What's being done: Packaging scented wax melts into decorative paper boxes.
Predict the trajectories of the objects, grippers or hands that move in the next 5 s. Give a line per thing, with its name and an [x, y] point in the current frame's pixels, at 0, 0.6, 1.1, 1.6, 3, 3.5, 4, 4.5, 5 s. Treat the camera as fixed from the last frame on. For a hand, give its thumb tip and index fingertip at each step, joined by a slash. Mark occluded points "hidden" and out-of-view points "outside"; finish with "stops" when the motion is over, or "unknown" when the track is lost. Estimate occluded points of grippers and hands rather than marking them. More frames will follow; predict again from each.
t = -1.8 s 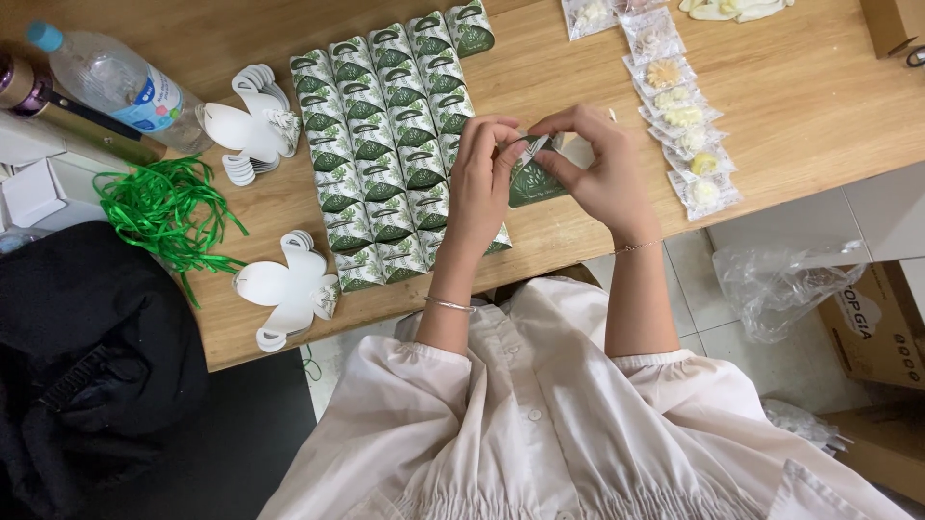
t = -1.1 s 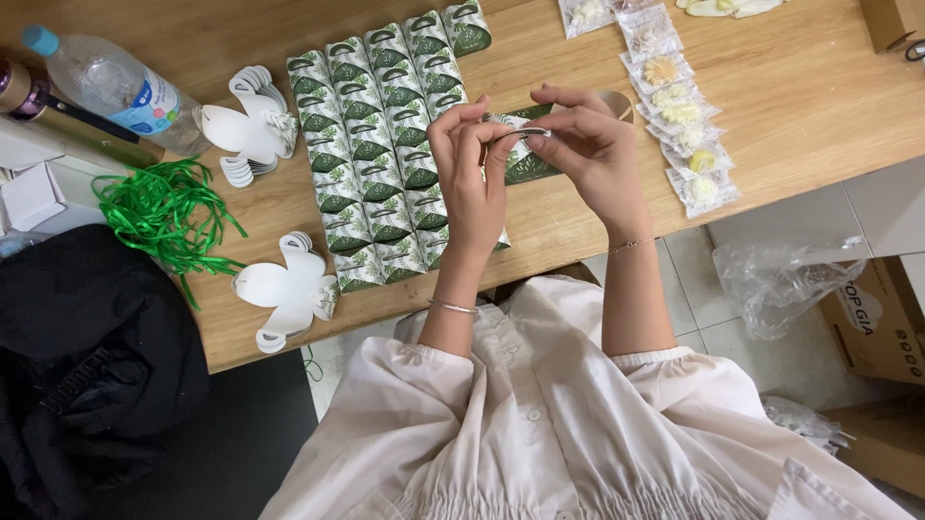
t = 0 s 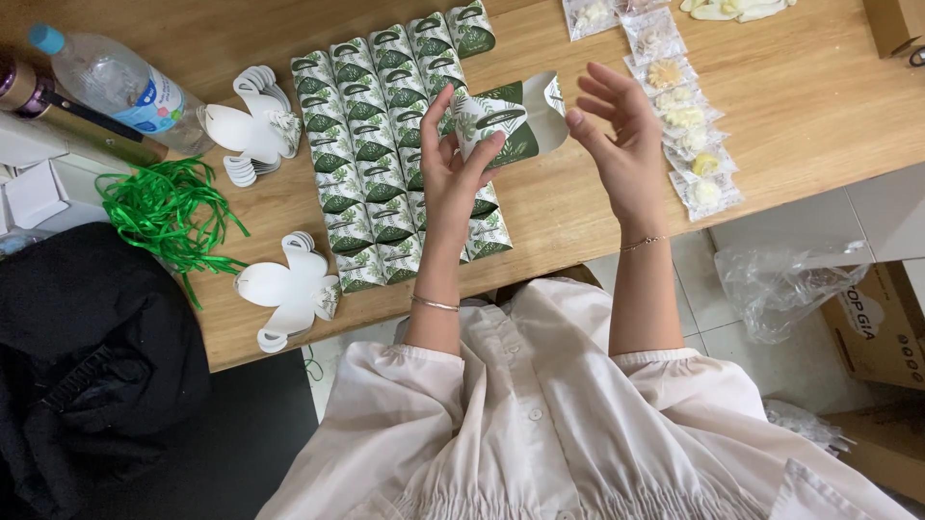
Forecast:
green leaf-print paper box: [502, 126] [504, 126] [504, 127] [507, 133] [511, 110] [492, 78] stops
green leaf-print paper box with white inside: [289, 293] [289, 293] [289, 293] [289, 293] [289, 293] [289, 293] [289, 293] [285, 301] [269, 307]
left hand: [499, 137]/[450, 89] [522, 143]/[472, 85] [533, 145]/[474, 81] [552, 168]/[490, 79] [403, 187]/[384, 171] [349, 230]/[342, 221] [322, 253]/[293, 239] [321, 314]/[246, 315] [311, 311]/[301, 296]
right hand: [573, 112]/[598, 65] [531, 139]/[539, 85] [530, 135]/[536, 112] [529, 144]/[533, 131] [524, 99]/[521, 95] [502, 69]/[492, 65] [499, 66]/[487, 56] [500, 138]/[494, 134] [467, 192]/[461, 191]

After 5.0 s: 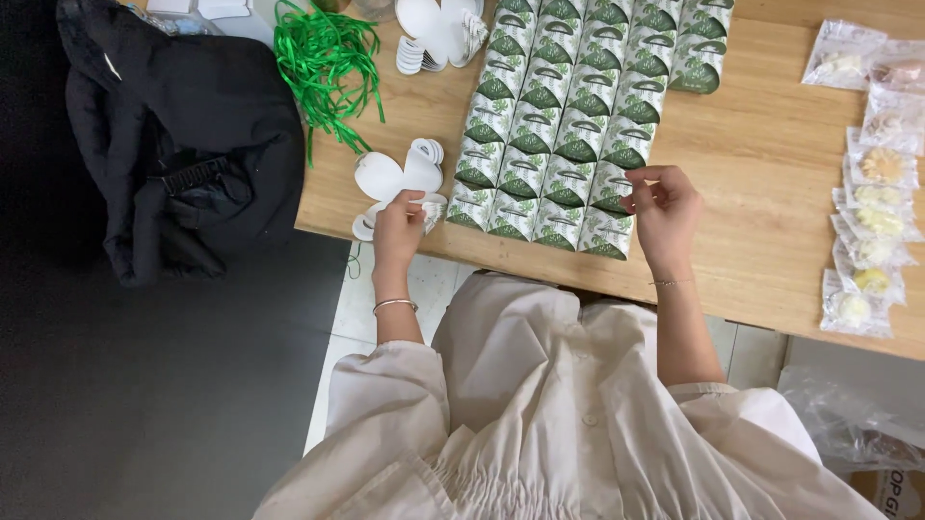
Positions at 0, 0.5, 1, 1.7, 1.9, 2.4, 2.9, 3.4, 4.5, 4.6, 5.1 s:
green leaf-print paper box with white inside: [400, 191] [438, 168] [726, 209] [707, 246] [700, 248] stops
bagged white flower wax melt: [856, 308] [856, 308] [856, 308] [856, 308] [856, 308] [872, 339] [865, 322] outside [857, 173] [856, 171] [867, 165]
left hand: [423, 214]/[422, 196] [445, 156]/[433, 146] [715, 295]/[718, 286] [693, 331]/[697, 320] [688, 331]/[691, 318] [676, 329]/[676, 316] [725, 316]/[730, 301] [852, 116]/[847, 108] [786, 144]/[781, 154] [785, 138]/[778, 151] [790, 140]/[783, 128]
right hand: [639, 181]/[633, 178] [608, 206]/[603, 193] [719, 242]/[710, 244] [711, 280]/[719, 282] [765, 311]/[770, 295] [802, 330]/[898, 336] [800, 313]/[870, 315] [856, 169]/outside [853, 155]/[843, 139] [858, 154]/[848, 137] [893, 151]/outside

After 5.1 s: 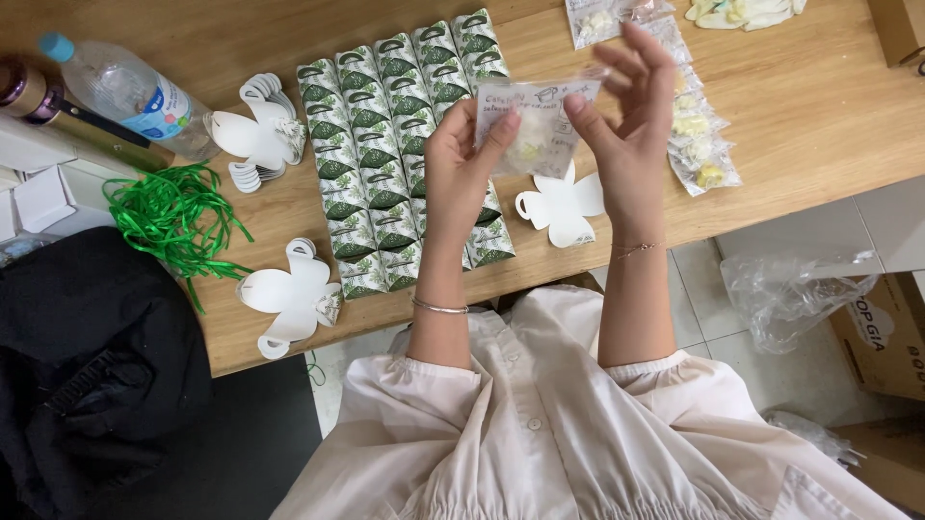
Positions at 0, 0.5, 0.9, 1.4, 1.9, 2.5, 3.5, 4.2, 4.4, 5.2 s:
bagged white flower wax melt: [530, 130] [536, 157] [528, 149] [524, 139] [551, 140] [559, 151] [557, 116] [566, 115] [565, 115] [605, 90]
left hand: [511, 118]/[509, 108] [540, 150]/[507, 87] [507, 114]/[513, 121] [488, 106]/[497, 126] [565, 197]/[498, 70] [563, 188]/[548, 105] [549, 152]/[506, 88] [515, 120]/[509, 122] [507, 116]/[491, 91] [575, 115]/[571, 113]
right hand: [571, 98]/[608, 42] [551, 124]/[559, 121] [570, 98]/[577, 70] [567, 94]/[558, 119] [607, 87]/[598, 132] [605, 101]/[608, 125] [558, 130]/[582, 79] [567, 120]/[597, 72] [570, 121]/[598, 75] [619, 112]/[622, 100]

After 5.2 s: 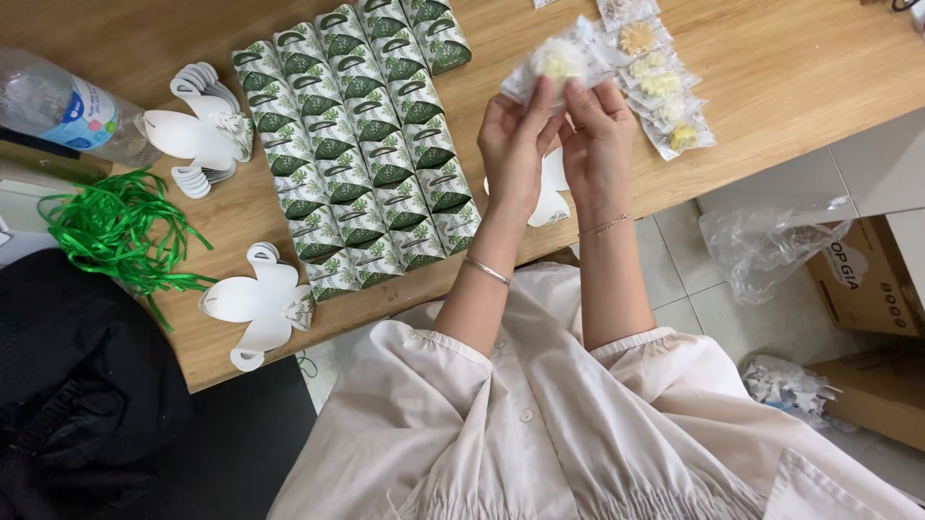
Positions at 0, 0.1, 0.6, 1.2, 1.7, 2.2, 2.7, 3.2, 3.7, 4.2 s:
green leaf-print paper box with white inside: [545, 185] [545, 185] [547, 199] [500, 116] [481, 116] [485, 123] [440, 111] [464, 115] [507, 130] [507, 138]
bagged white flower wax melt: [558, 65] [598, 65] [672, 80] [555, 98] [491, 116] [489, 112] [437, 111] [464, 102] [505, 111] hidden
left hand: [531, 93]/[527, 91] [554, 93]/[551, 105] [529, 186]/[505, 154] [462, 119]/[454, 106] [440, 127]/[440, 109] [488, 143]/[472, 112] [439, 120]/[430, 106] [459, 125]/[441, 108] [491, 146]/[490, 126] [485, 138]/[461, 106]
right hand: [576, 86]/[579, 73] [622, 81]/[622, 77] [700, 92]/[693, 84] [588, 94]/[580, 81] [511, 109]/[507, 89] [503, 115]/[504, 97] [516, 167]/[470, 109] [486, 146]/[482, 130] [515, 144]/[522, 120] [522, 117]/[525, 101]

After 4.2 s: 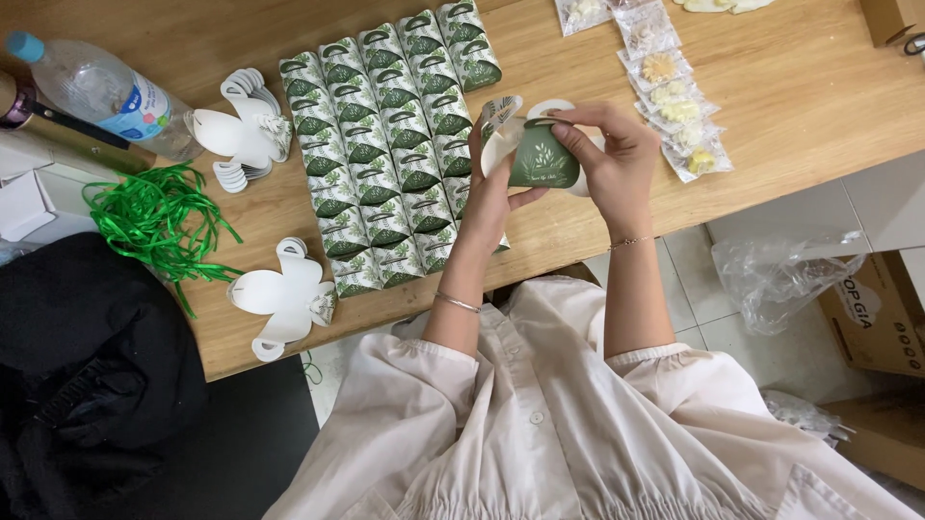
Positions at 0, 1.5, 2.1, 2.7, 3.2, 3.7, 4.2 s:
green leaf-print paper box with white inside: [541, 152] [538, 161] [533, 159] [516, 136] [519, 136] [517, 136] [501, 131]
left hand: [517, 152]/[494, 120] [536, 145]/[523, 121] [521, 140]/[507, 136] [505, 138]/[496, 136] [505, 137]/[499, 134] [511, 146]/[459, 102] [499, 141]/[448, 90]
right hand: [556, 133]/[560, 118] [548, 138]/[551, 126] [540, 127]/[545, 115] [533, 116]/[535, 128] [542, 116]/[545, 121] [550, 117]/[566, 98] [580, 103]/[580, 82]

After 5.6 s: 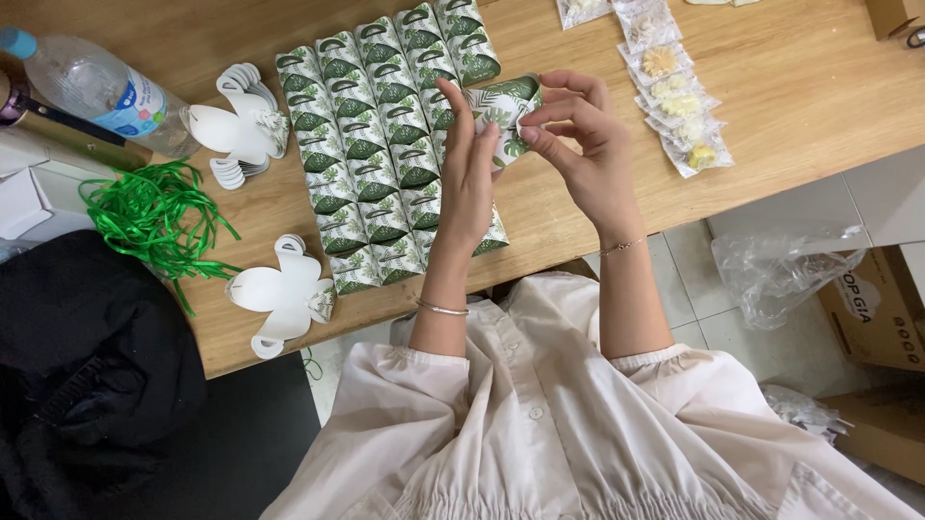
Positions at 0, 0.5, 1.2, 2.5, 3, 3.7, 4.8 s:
green leaf-print paper box with white inside: [504, 120] [511, 120] [522, 154] [495, 116] [483, 104] stops
flat white paper box blank: [282, 296] [282, 296] [282, 296] [282, 296] [252, 317] [240, 317] [548, 198]
left hand: [496, 130]/[437, 78] [491, 122]/[457, 73] [495, 149]/[489, 133] [344, 277]/[348, 264] [313, 317]/[274, 306] [235, 305]/[246, 294] [534, 288]/[536, 271]
right hand: [523, 135]/[528, 124] [516, 143]/[523, 126] [518, 192]/[538, 109] [496, 146]/[514, 88] [501, 181]/[501, 164] [488, 211]/[481, 202] [564, 217]/[571, 216]

